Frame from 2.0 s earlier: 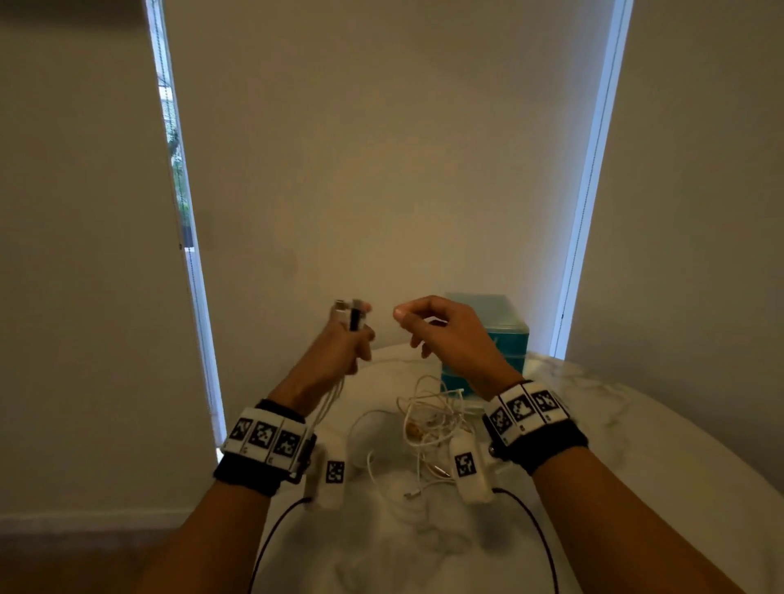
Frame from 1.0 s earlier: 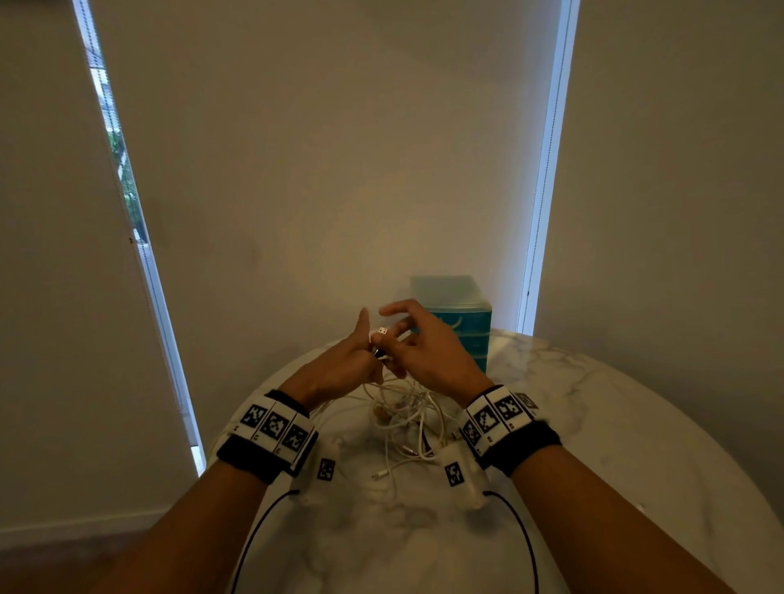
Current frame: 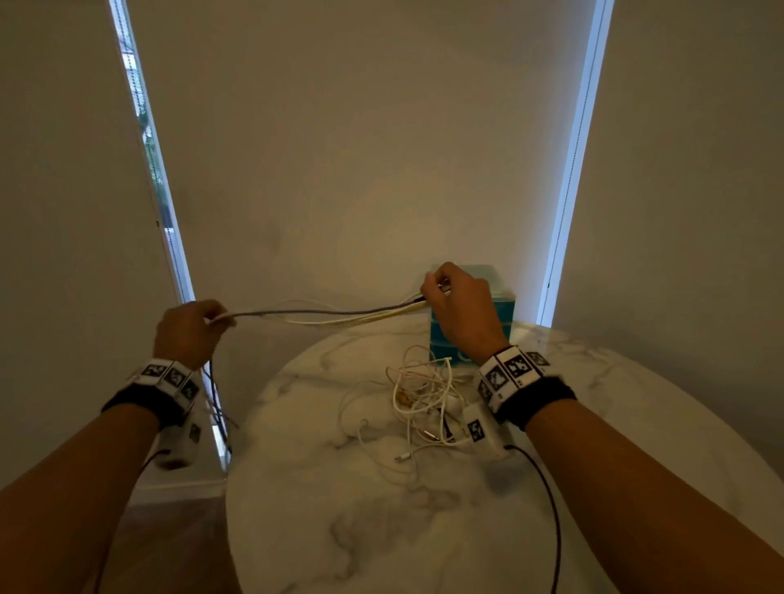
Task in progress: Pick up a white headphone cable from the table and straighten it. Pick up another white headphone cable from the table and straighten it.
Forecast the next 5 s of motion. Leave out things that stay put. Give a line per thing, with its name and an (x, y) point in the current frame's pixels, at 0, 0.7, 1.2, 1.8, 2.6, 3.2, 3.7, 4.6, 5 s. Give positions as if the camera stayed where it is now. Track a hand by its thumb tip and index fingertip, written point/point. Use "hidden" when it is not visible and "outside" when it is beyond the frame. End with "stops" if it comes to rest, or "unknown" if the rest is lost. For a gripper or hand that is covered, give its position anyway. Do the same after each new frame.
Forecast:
bundle of cables with plugs: (331, 315) (404, 314) (380, 307) (439, 335) (423, 327) (442, 347) (417, 328) (452, 352) (392, 315)
tangle of white cables: (424, 398) (424, 398) (463, 380) (475, 378) (460, 368) (468, 394) (448, 406) (470, 407) (444, 397)
white headphone cable with yellow plug: hidden hidden hidden hidden hidden (488, 314) (454, 284) (476, 277) (463, 298)
left hand: (234, 329)/(229, 324) (394, 292)/(392, 337) (388, 303)/(379, 330) (458, 341)/(449, 357) (452, 330)/(450, 340) (470, 367)/(466, 352) (445, 331)/(442, 341) (474, 369)/(473, 360) (425, 316)/(423, 320)
right hand: (428, 274)/(432, 292) (422, 304)/(429, 334) (487, 361)/(478, 371) (521, 354)/(516, 348) (439, 393)/(435, 376) (517, 344)/(504, 340) (455, 372)/(456, 357) (532, 345)/(524, 329) (463, 379)/(461, 372)

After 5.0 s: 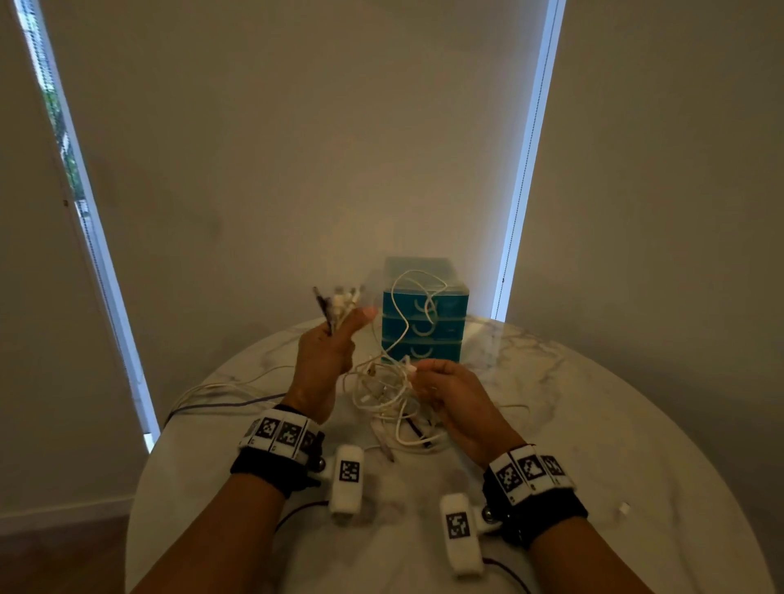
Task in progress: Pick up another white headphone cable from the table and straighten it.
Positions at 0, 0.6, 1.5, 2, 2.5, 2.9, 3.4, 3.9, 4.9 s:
bundle of cables with plugs: (336, 309) (330, 311) (347, 316) (357, 314) (376, 351) (338, 308) (384, 335) (381, 331) (364, 320)
tangle of white cables: (392, 398) (392, 401) (397, 399) (413, 383) (425, 398) (419, 392) (406, 394) (406, 396) (413, 389)
white headphone cable with yellow plug: (414, 291) (410, 297) (412, 293) (446, 303) (464, 311) (472, 311) (430, 314) (440, 316) (447, 332)
left hand: (371, 310)/(370, 315) (370, 314)/(369, 315) (379, 314)/(380, 320) (375, 304)/(386, 332) (401, 372)/(386, 380) (358, 326)/(360, 328) (402, 338)/(398, 353) (402, 342)/(404, 336) (384, 321)/(386, 331)
right hand: (412, 378)/(411, 370) (417, 347)/(414, 334) (379, 369)/(362, 363) (444, 337)/(424, 324) (501, 327)/(487, 302) (501, 330)/(487, 302) (457, 338)/(432, 318) (460, 338)/(451, 333) (454, 328)/(451, 334)

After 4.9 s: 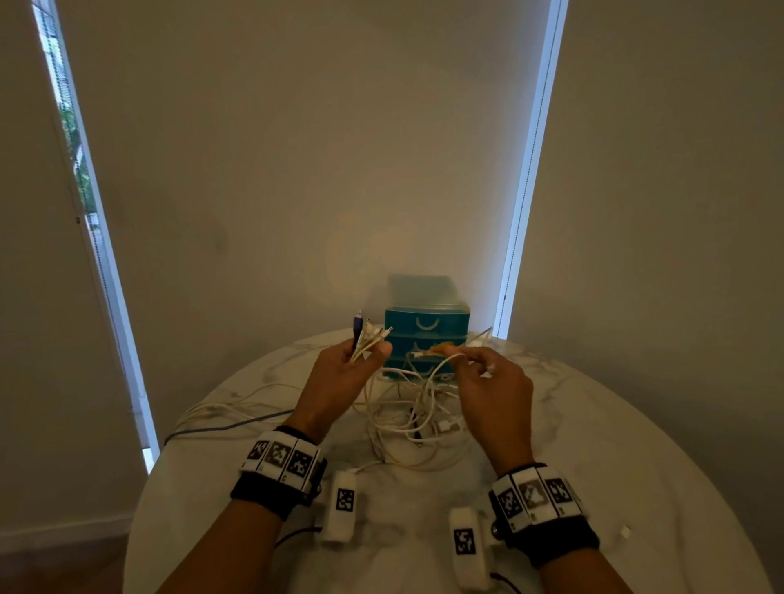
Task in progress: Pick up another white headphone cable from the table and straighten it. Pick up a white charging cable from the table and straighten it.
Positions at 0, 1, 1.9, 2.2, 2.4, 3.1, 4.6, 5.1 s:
bundle of cables with plugs: (366, 339) (357, 341) (157, 299) (85, 265) (23, 252) (352, 332) (371, 407) (379, 389)
tangle of white cables: (414, 410) (393, 413) (397, 384) (397, 384) (397, 384) (397, 384) (444, 403) (465, 398)
white headphone cable with yellow plug: (448, 352) (430, 361) (362, 304) (301, 253) (136, 354) hidden hidden hidden
left hand: (385, 341)/(387, 350) (373, 353)/(371, 363) (167, 287)/(159, 294) (87, 252)/(92, 262) (39, 235)/(29, 242) (361, 327)/(362, 365) (397, 443)/(365, 439) (382, 403)/(364, 393)
right hand: (455, 348)/(452, 354) (418, 363)/(420, 353) (597, 307)/(584, 288) (424, 244)/(455, 232) (291, 373)/(322, 321) (378, 321)/(383, 310) (450, 364)/(447, 373) (487, 381)/(476, 364)

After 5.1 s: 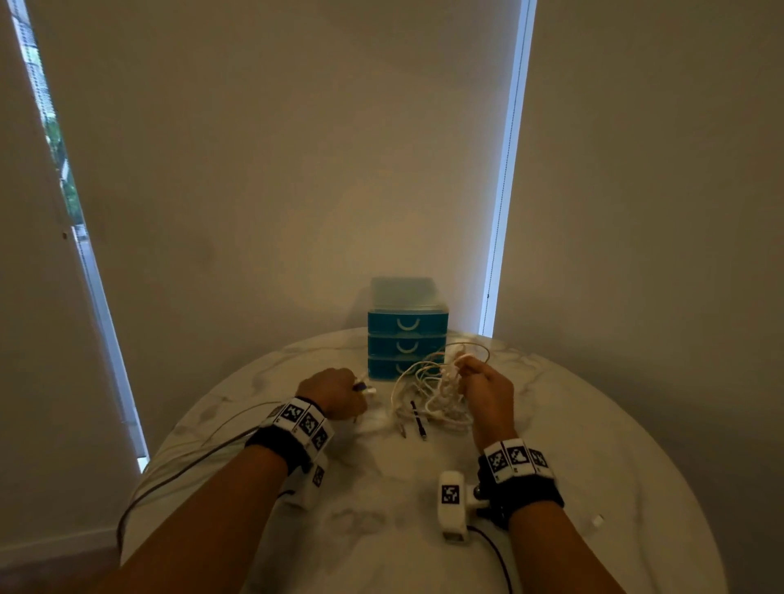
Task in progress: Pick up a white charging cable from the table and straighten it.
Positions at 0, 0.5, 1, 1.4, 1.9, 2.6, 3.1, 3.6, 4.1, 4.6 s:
bundle of cables with plugs: (363, 388) (335, 347) (341, 364) (358, 373) (378, 395) (323, 339) (334, 346) (358, 365) stops
tangle of white cables: (434, 392) (405, 403) (392, 396) (398, 404) (410, 393) (404, 398) (422, 399) (416, 408) (416, 408) (410, 400)
white cable: hidden hidden hidden hidden hidden (376, 355) (400, 341) (446, 336) (457, 319) (447, 347)
left hand: (366, 401)/(348, 393) (358, 353)/(353, 365) (365, 364)/(361, 379) (383, 381)/(375, 390) (402, 425)/(402, 414) (345, 326)/(356, 334) (361, 347)/(358, 340) (386, 368)/(384, 370) (386, 390)/(379, 384) (386, 372)/(383, 377)
right hand: (464, 376)/(453, 361) (407, 384)/(389, 378) (397, 363)/(385, 352) (419, 362)/(405, 366) (425, 364)/(424, 348) (401, 369)/(397, 382) (445, 356)/(431, 356) (496, 332)/(450, 331) (528, 331)/(464, 316) (449, 361)/(431, 337)

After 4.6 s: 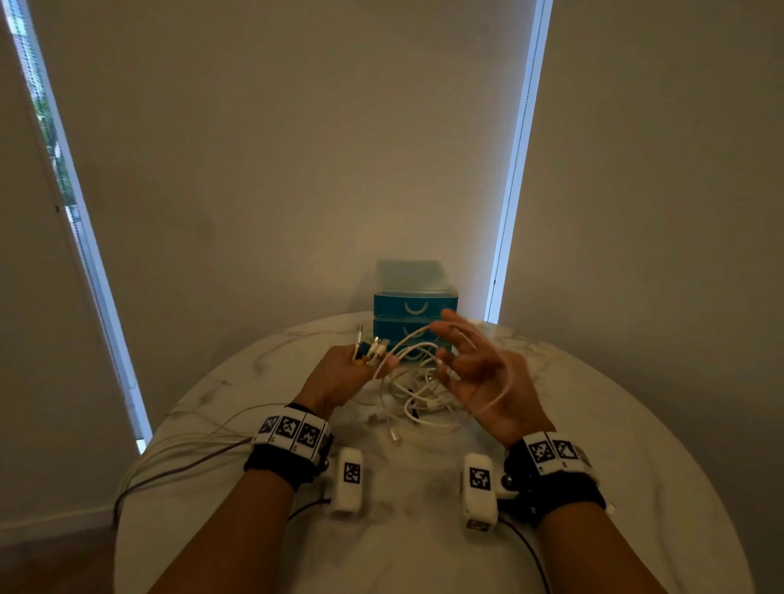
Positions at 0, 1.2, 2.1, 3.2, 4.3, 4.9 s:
bundle of cables with plugs: (369, 350) (370, 351) (356, 338) (358, 333) (325, 318) (363, 323)
white cable: (459, 331) (432, 353) (456, 320) (387, 341) (360, 353) (405, 322)
left hand: (394, 357)/(391, 361) (396, 357)/(387, 373) (383, 349)/(380, 352) (384, 333)/(389, 347) (354, 319)/(348, 330) (387, 330)/(385, 348)
right hand: (462, 345)/(442, 320) (422, 361)/(436, 348) (486, 325)/(488, 317) (411, 349)/(401, 355) (436, 341)/(439, 322) (471, 320)/(447, 312)

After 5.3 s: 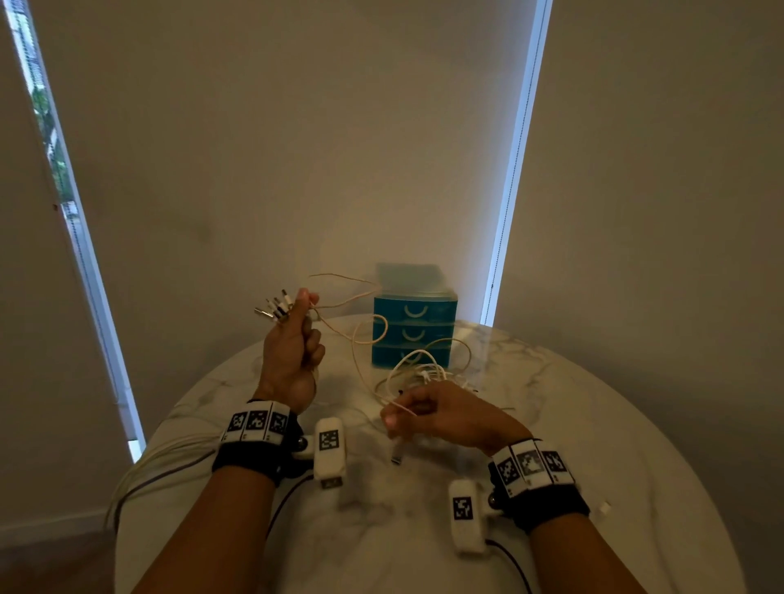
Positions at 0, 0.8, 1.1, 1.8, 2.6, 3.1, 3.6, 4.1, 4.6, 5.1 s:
bundle of cables with plugs: (278, 309) (395, 359) (344, 323) (336, 323) (355, 350) (307, 304) (343, 319) (266, 317) (367, 351) (324, 318)
tangle of white cables: (419, 377) (420, 401) (401, 388) (406, 394) stops
white cable: (355, 318) (447, 331) (389, 317) (407, 305) (457, 283) (425, 351) (383, 346) (415, 353) (417, 355) (376, 305)
left hand: (303, 295)/(317, 300) (427, 377)/(421, 377) (378, 319)/(380, 323) (370, 316)/(371, 326) (387, 356)/(376, 366) (333, 309)/(327, 311) (382, 323)/(379, 323) (295, 306)/(294, 313) (397, 355)/(390, 363) (347, 303)/(359, 307)
right hand: (389, 415)/(384, 414) (477, 310)/(454, 297) (405, 362)/(393, 361) (437, 343)/(428, 349) (488, 333)/(477, 325) (434, 335)/(441, 325) (382, 357)/(394, 348) (431, 352)/(424, 343) (421, 346)/(428, 333) (454, 355)/(457, 359)

